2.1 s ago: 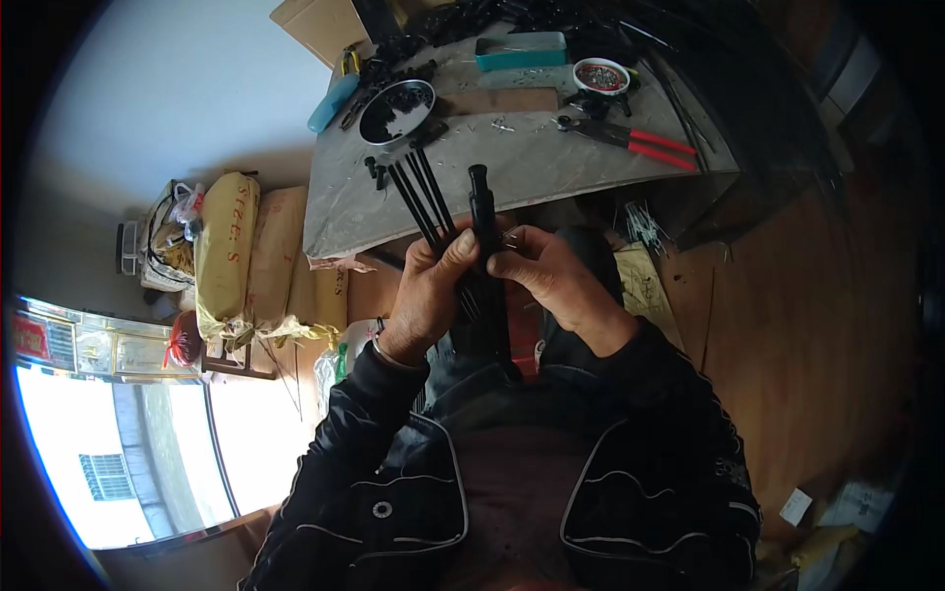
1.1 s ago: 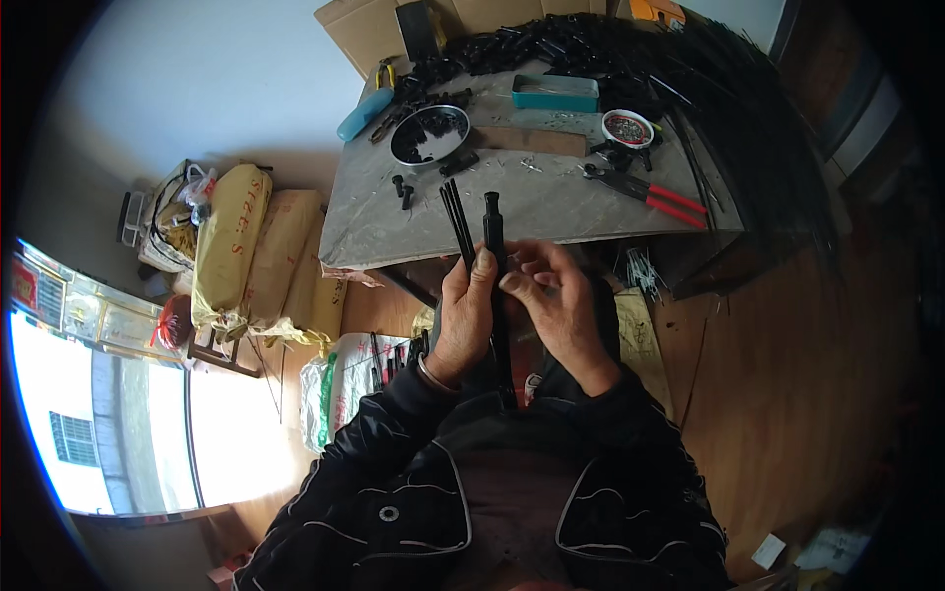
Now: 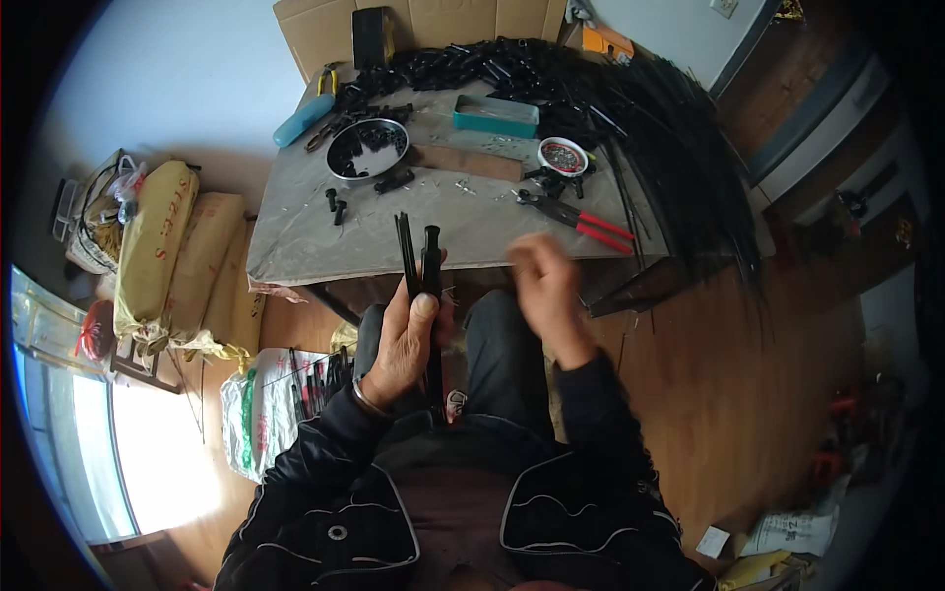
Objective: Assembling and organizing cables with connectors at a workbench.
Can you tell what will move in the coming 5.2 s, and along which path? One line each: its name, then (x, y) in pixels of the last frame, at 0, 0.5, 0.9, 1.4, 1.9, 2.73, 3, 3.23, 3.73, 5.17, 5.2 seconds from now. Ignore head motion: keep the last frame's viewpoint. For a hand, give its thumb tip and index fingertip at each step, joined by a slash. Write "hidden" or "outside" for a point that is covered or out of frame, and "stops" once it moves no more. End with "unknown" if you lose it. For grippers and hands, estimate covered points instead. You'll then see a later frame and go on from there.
red-handled pincers: (577, 220) (571, 218) (540, 300) (523, 322) (510, 379) (498, 383) (503, 376) (497, 382) (526, 362) (519, 334) (517, 338)
left hand: (429, 290)/(445, 259) (427, 282)/(442, 295) (429, 272)/(445, 295) (434, 274)/(446, 290) (430, 284)/(454, 299) (428, 292)/(456, 305) (417, 291)/(454, 309) (425, 287)/(458, 307) (430, 283)/(462, 306) (453, 283)/(453, 298) (454, 283)/(453, 298)
right hand: (518, 251)/(519, 251) (575, 231)/(586, 225) (546, 312)/(563, 301) (527, 332)/(538, 322) (526, 385)/(514, 393) (506, 407)/(485, 409) (506, 392)/(492, 401) (489, 396)/(491, 416) (515, 380)/(533, 385) (529, 348)/(537, 327) (522, 353)/(533, 332)

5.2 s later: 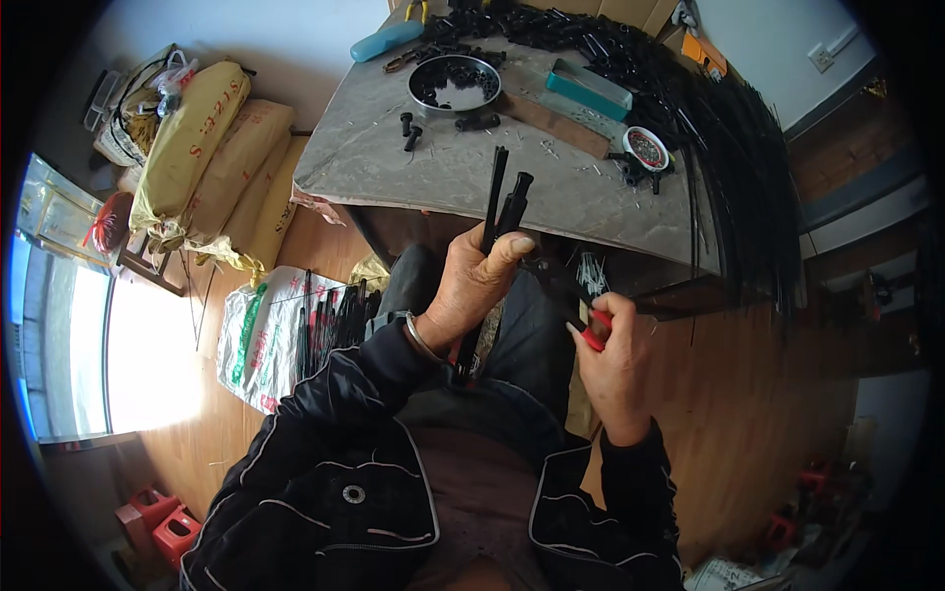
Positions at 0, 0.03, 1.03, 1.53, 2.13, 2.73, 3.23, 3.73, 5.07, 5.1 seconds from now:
bundle of black rods with plastic sleeve: (492, 248) (493, 249) (498, 256) (504, 262) (503, 253) (510, 253) (514, 241) (505, 225) stops
red-handled pincers: (577, 307) (574, 311) (560, 355) (564, 367) (556, 354) (546, 353) (559, 337) (611, 218) (649, 142) (649, 142)
left hand: (530, 237)/(520, 253) (530, 238)/(521, 254) (514, 234)/(523, 263) (523, 246)/(534, 270) (518, 226)/(533, 266) (521, 214)/(541, 282) (526, 197)/(547, 257) (516, 175)/(541, 219) (510, 186)/(530, 226) (510, 186)/(530, 226)
right hand: (579, 324)/(597, 305) (572, 328)/(591, 309) (572, 368)/(565, 359) (586, 382)/(566, 393) (553, 373)/(530, 381) (540, 357)/(519, 384) (542, 332)/(536, 365) (587, 229)/(586, 231) (641, 147)/(651, 148) (641, 147)/(651, 148)

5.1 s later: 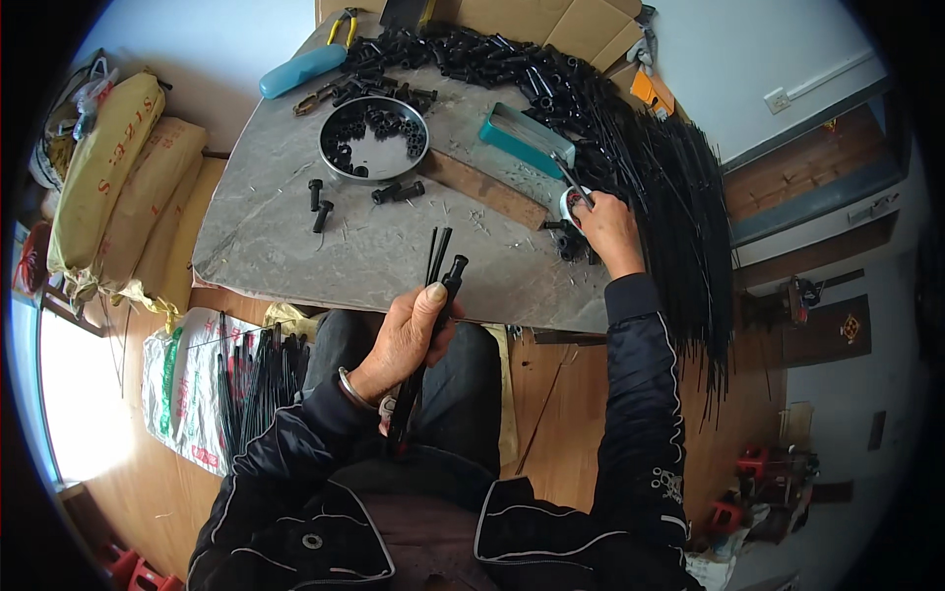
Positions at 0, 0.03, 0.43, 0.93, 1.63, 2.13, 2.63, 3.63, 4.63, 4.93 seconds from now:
bundle of black rods with plastic sleeve: (428, 325) (428, 326) (427, 327) (434, 335) (372, 360) (364, 364) (373, 362) (373, 358) (398, 362) (402, 369)
red-handled pincers: (586, 201) (587, 201) (594, 205) (615, 202) (454, 338) (444, 348) (457, 351) (474, 438) (484, 459) (499, 460)
left hand: (438, 284)/(457, 318) (438, 284)/(457, 318) (438, 283)/(458, 317) (442, 295)/(463, 323) (369, 325)/(412, 320) (355, 333)/(411, 333) (360, 333)/(417, 337) (366, 320)/(420, 355) (398, 320)/(432, 363) (404, 331)/(439, 373)
right hand: (578, 207)/(587, 207) (578, 208)/(587, 206) (586, 210)/(596, 210) (597, 198)/(600, 198) (419, 339)/(410, 340) (409, 353)/(402, 352) (416, 353)/(407, 353) (449, 444)/(441, 431) (457, 454)/(447, 458) (470, 457)/(464, 465)

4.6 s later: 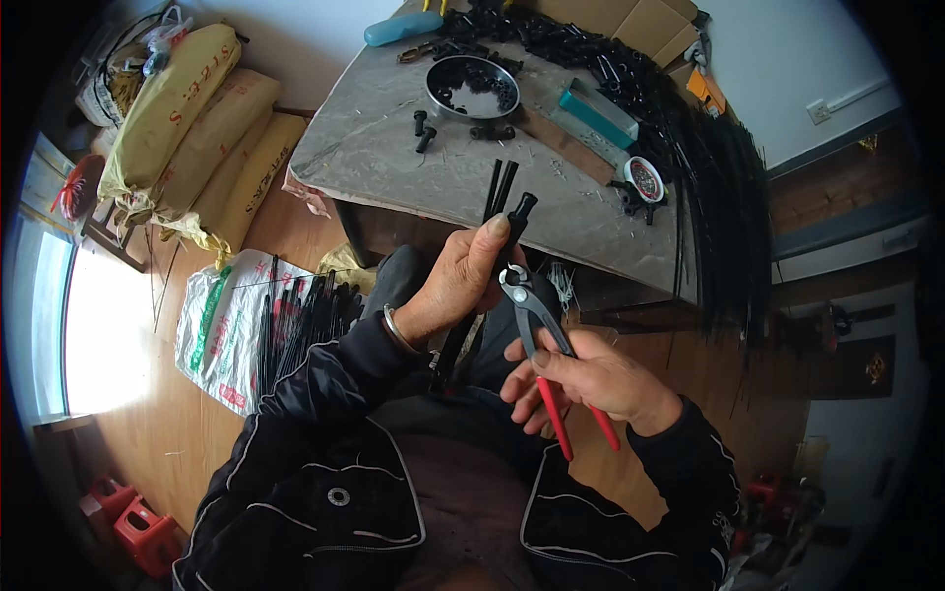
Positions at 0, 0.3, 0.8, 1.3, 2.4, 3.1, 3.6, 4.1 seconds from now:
bundle of black rods with plastic sleeve: (487, 259) (491, 263) (473, 240) (366, 161) (490, 327) (491, 339) (487, 292) (493, 279)
red-handled pincers: (554, 362) (568, 363) (561, 237) (577, 218) stops
left hand: (497, 213)/(515, 268) (503, 222)/(521, 276) (503, 197)/(496, 219) (262, 23)/(288, 62) (514, 274)/(522, 267) (559, 288)/(538, 298) (513, 148)/(501, 155) (484, 104)/(479, 105)
right hand: (533, 348)/(517, 361) (544, 353)/(534, 368) (544, 251)/(569, 243) (503, 315)/(505, 302) (494, 296)/(499, 287) (527, 291)/(534, 299) (499, 270)/(501, 264) (504, 258)/(501, 255)

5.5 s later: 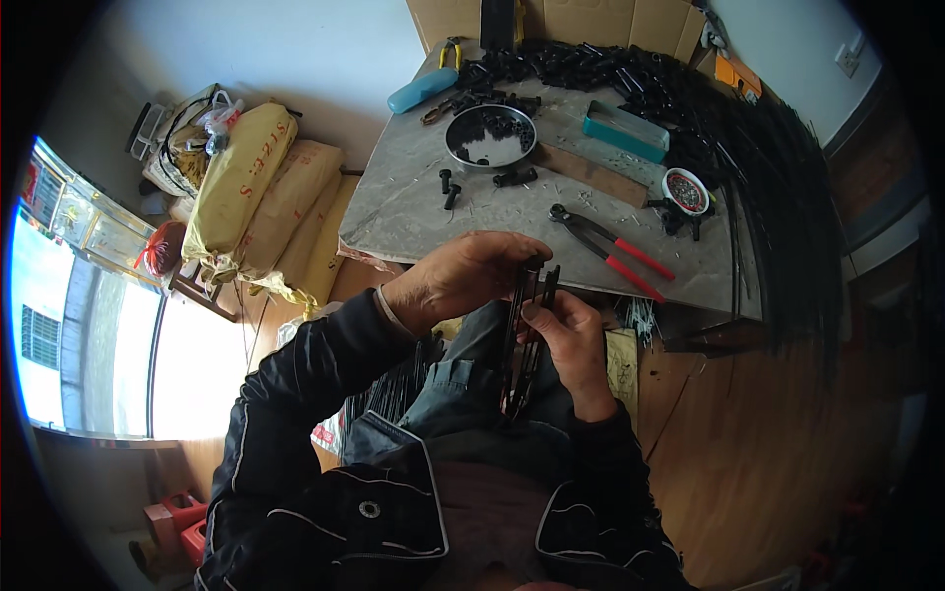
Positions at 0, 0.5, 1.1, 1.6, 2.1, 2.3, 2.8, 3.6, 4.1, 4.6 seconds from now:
bundle of black rods with plastic sleeve: (523, 340) (516, 336) (519, 338) (519, 339) (522, 339) (525, 338) (522, 336) (495, 325) (492, 324) (508, 325)
small black plastic cap: (533, 262) (528, 262) (532, 257) (537, 261) (539, 257) (547, 259) (537, 258) (506, 249) (497, 248) (510, 245)
left hand: (521, 249)/(547, 255) (519, 248)/(547, 257) (524, 240)/(547, 249) (536, 248)/(546, 251) (535, 243)/(543, 252) (539, 262)/(549, 257) (529, 254)/(542, 251) (493, 234)/(516, 243) (490, 231)/(512, 237) (510, 256)/(525, 237)
right hand: (528, 309)/(523, 306) (521, 308)/(518, 306) (524, 305)/(522, 306) (527, 304)/(525, 307) (528, 302)/(526, 303) (532, 299)/(530, 302) (527, 300)/(525, 300) (498, 292)/(501, 290) (497, 289)/(500, 292) (521, 286)/(516, 285)

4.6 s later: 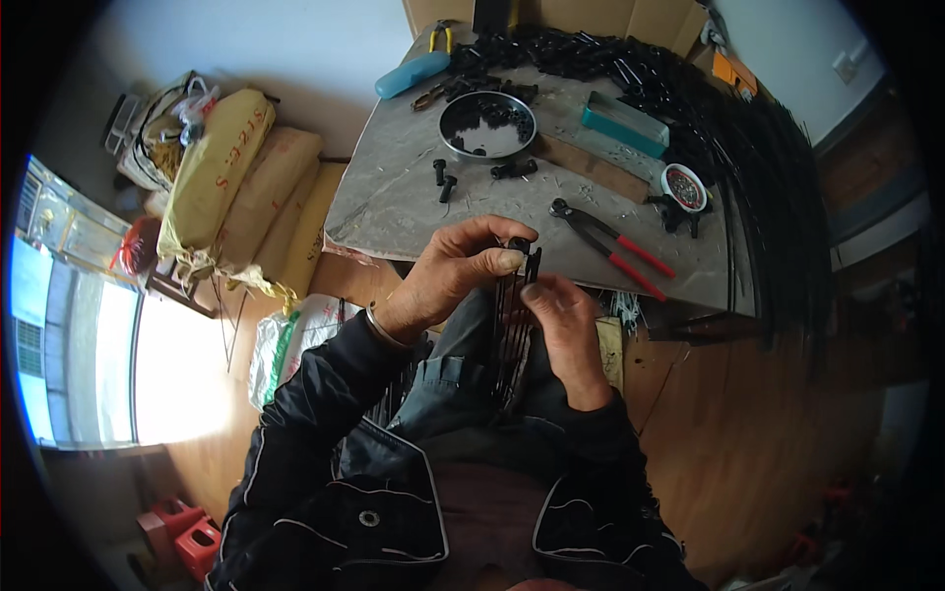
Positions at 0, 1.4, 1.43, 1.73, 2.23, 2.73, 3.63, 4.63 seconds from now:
bundle of black rods with plastic sleeve: (514, 328) (565, 351) (563, 350) (558, 352) (560, 371) (550, 375) (524, 370) (521, 374)
red-handled pincers: (613, 245) (613, 245) (613, 245) (613, 245) (613, 245) (613, 245) (612, 239) (649, 320)
small black plastic cap: (518, 245) (588, 277) (583, 272) (578, 267) (567, 298) (560, 300) hidden hidden
left hand: (519, 258)/(534, 236) (570, 274)/(589, 260) (564, 265)/(584, 253) (583, 287)/(575, 264) (577, 318)/(574, 296) (597, 341)/(581, 330) (511, 271)/(547, 302) (542, 264)/(566, 298)
right hand: (525, 286)/(519, 284) (561, 317)/(559, 330) (561, 312)/(560, 325) (570, 303)/(570, 311) (564, 326)/(561, 331) (549, 332)/(557, 326) (607, 257)/(623, 250) (664, 325)/(673, 320)

